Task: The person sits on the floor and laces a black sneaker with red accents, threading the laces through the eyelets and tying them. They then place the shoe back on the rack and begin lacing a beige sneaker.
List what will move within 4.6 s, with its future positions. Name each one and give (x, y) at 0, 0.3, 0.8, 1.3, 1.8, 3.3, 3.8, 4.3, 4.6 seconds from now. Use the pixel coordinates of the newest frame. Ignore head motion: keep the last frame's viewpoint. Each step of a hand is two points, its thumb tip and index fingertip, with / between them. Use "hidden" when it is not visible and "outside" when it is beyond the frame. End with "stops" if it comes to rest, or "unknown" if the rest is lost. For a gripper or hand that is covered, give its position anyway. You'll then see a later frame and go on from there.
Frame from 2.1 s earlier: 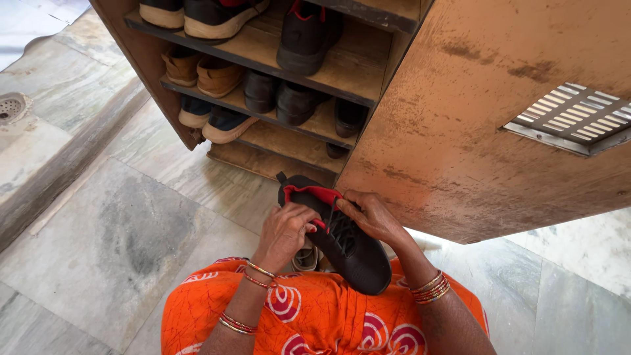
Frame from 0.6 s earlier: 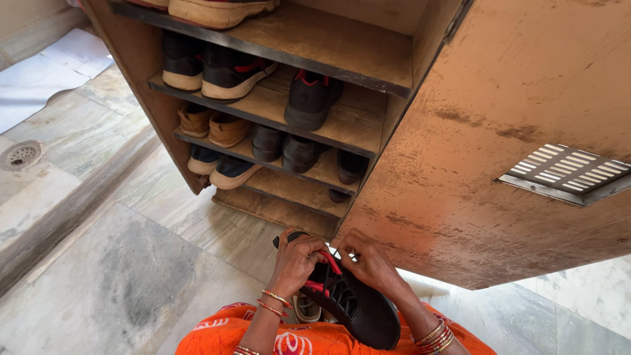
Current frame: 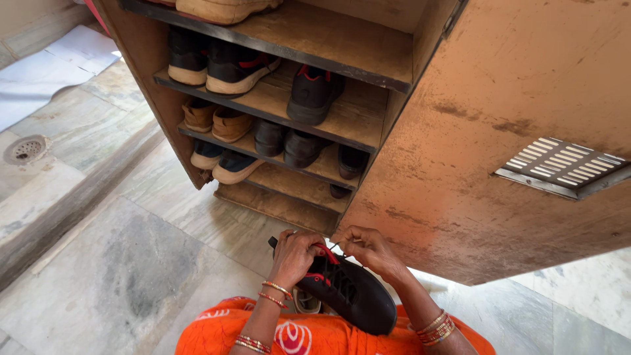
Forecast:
black sneaker with red lining: (343, 286) (341, 269) (343, 241) (344, 270) (331, 271) (324, 269) stops
left hand: (320, 250)/(321, 247) (319, 250)/(324, 233) (334, 266)/(331, 253) (324, 254)/(327, 252) (316, 256)/(319, 252) (315, 258)/(319, 252) (307, 255)/(314, 250) stops
right hand: (344, 246)/(344, 249) (343, 238)/(342, 241) (347, 223)/(349, 228) (344, 235)/(346, 236) (415, 240)/(413, 240) (330, 249)/(325, 243) (326, 253)/(323, 248) (327, 253)/(326, 251) (325, 259)/(323, 254)

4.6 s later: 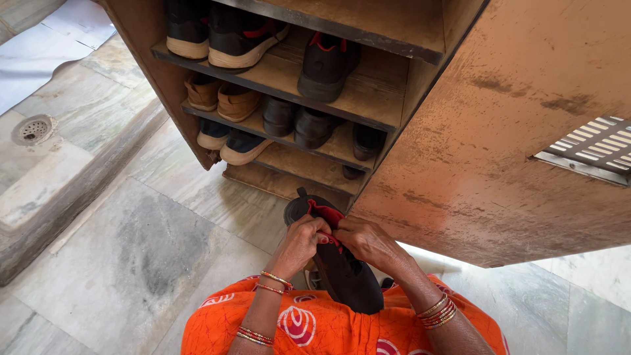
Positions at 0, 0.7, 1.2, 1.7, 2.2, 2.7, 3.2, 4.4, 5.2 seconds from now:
black sneaker with red lining: (337, 256) (338, 257) (330, 248) (334, 227) (333, 215) (344, 218) (320, 250) (336, 192) (337, 198)
left hand: (324, 237)/(327, 233) (318, 232)/(325, 225) (313, 229)/(319, 222) (308, 218)/(311, 213) (304, 213)/(308, 208) (318, 230)/(321, 223) (296, 232)/(301, 220) (319, 201)/(314, 196) (326, 180)/(322, 189)
right hand: (341, 243)/(338, 238) (334, 243)/(332, 231) (329, 244)/(327, 238) (315, 303)/(309, 291) (343, 259)/(342, 257) (327, 231)/(329, 233) (347, 229)/(345, 237) (364, 192)/(354, 197) (378, 178)/(369, 185)

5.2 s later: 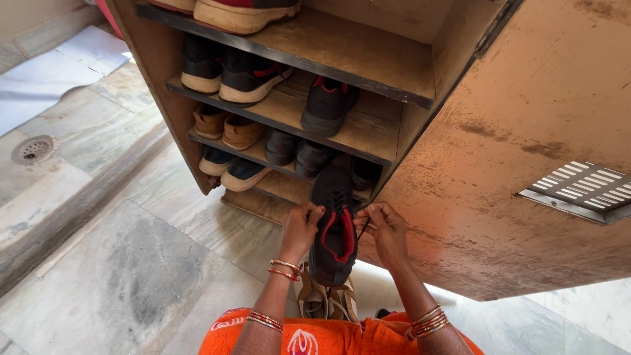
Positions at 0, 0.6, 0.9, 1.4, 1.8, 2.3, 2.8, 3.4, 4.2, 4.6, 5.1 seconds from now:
left hand: (324, 207)/(319, 216) (310, 194)/(314, 215) (318, 201)/(322, 204) (337, 195)/(343, 194) (345, 195)/(348, 192) (347, 201)/(350, 202) (335, 195)/(341, 202) (340, 205)/(345, 207) (335, 208)/(337, 204) (344, 214)/(347, 212) (349, 222)/(349, 213)
right hand: (372, 206)/(364, 213) (376, 206)/(368, 212) (379, 206)/(373, 204) (368, 201)/(361, 196) (352, 207)/(348, 201) (348, 209)/(353, 206) (350, 208)/(348, 201) (351, 206)/(349, 199) (354, 208)/(356, 192) (352, 213)/(351, 203) (351, 216)/(351, 212)

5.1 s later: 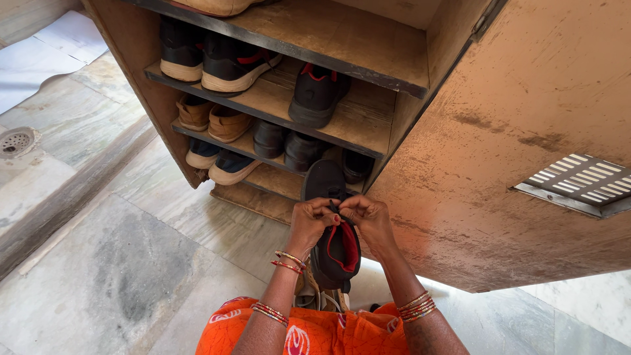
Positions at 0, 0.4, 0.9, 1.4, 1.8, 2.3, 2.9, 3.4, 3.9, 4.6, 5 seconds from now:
black sneaker with red lining: (332, 225) (329, 224) (325, 224) (323, 224) (324, 224) (320, 219) (322, 222) (323, 223) (323, 224) (327, 222) (332, 221)
left hand: (339, 216)/(340, 207) (332, 206)/(330, 208) (329, 202)/(328, 203) (326, 206)/(323, 212) (326, 206)/(322, 211) (329, 205)/(327, 212) (327, 206)/(321, 222) (329, 203)/(327, 219) (321, 199)/(323, 202) (301, 198)/(305, 198) (314, 208)/(304, 200)
right hand: (341, 210)/(342, 206) (338, 212)/(343, 205) (335, 212)/(334, 201) (336, 215)/(337, 204) (335, 214)/(334, 209) (336, 217)/(337, 210) (340, 217)/(340, 205) (334, 219)/(338, 218) (338, 217)/(339, 219) (351, 215)/(350, 219) (360, 210)/(355, 205)

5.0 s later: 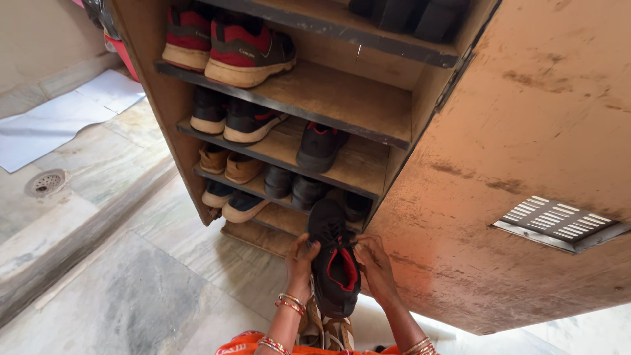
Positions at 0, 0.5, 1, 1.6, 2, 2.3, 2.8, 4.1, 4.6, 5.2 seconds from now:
black sneaker with red lining: (333, 256) (318, 247) (280, 216) (282, 191) (302, 184) (293, 165) (303, 148) (297, 133) (292, 128) (287, 146)
black sneaker with red lining: (321, 148) (321, 148) (321, 148) (321, 148) (321, 148) (321, 148) (321, 148) (333, 138) (326, 134) (324, 158)
left hand: (317, 243)/(308, 236) (304, 252)/(290, 229) (262, 226)/(252, 202) (273, 222)/(262, 215) (267, 203)/(271, 198) (268, 186)/(270, 181) (280, 150)/(275, 145) (310, 151)/(276, 118) (305, 145)/(268, 113) (316, 217)/(305, 200)
right hand: (359, 247)/(354, 242) (331, 275)/(336, 252) (310, 250)/(305, 215) (320, 223)/(319, 193) (315, 213)/(319, 188) (315, 182)/(312, 157) (337, 140)/(351, 131) (319, 148)/(358, 123) (319, 148)/(353, 120) (319, 217)/(317, 204)

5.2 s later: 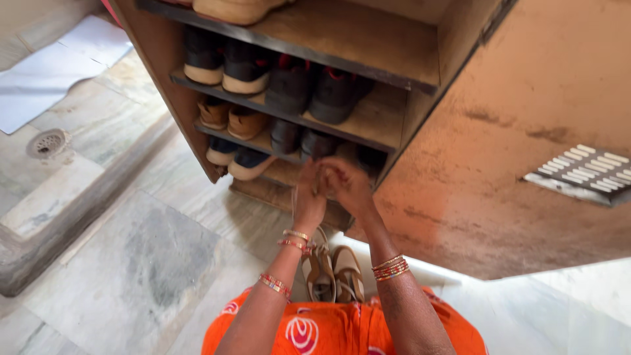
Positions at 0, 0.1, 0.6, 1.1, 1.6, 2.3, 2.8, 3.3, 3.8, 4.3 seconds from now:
beige and brown sneaker: (318, 268) (318, 268) (318, 268) (314, 251) (314, 241) (275, 234) (350, 285) (361, 293) (371, 290) (370, 277)
beige shoelace: (318, 255) (318, 255) (318, 255) hidden hidden (289, 204) (327, 227) (368, 245) (403, 259) hidden
left hand: (326, 174)/(313, 156) (326, 198)/(318, 180) (322, 228)/(321, 217) (320, 236)/(321, 224) (318, 238)/(319, 229) (308, 229)/(306, 218) (325, 235)/(316, 221) (347, 214)/(355, 214) outside (322, 248)/(311, 229)
right hand: (328, 174)/(326, 160) (329, 187)/(325, 178) (320, 310)/(321, 308) (321, 273)/(331, 260) (317, 277)/(324, 263) (309, 235)/(307, 226) (342, 258)/(340, 239) (341, 249)/(340, 242) (346, 236)/(339, 223) (345, 231)/(343, 217)

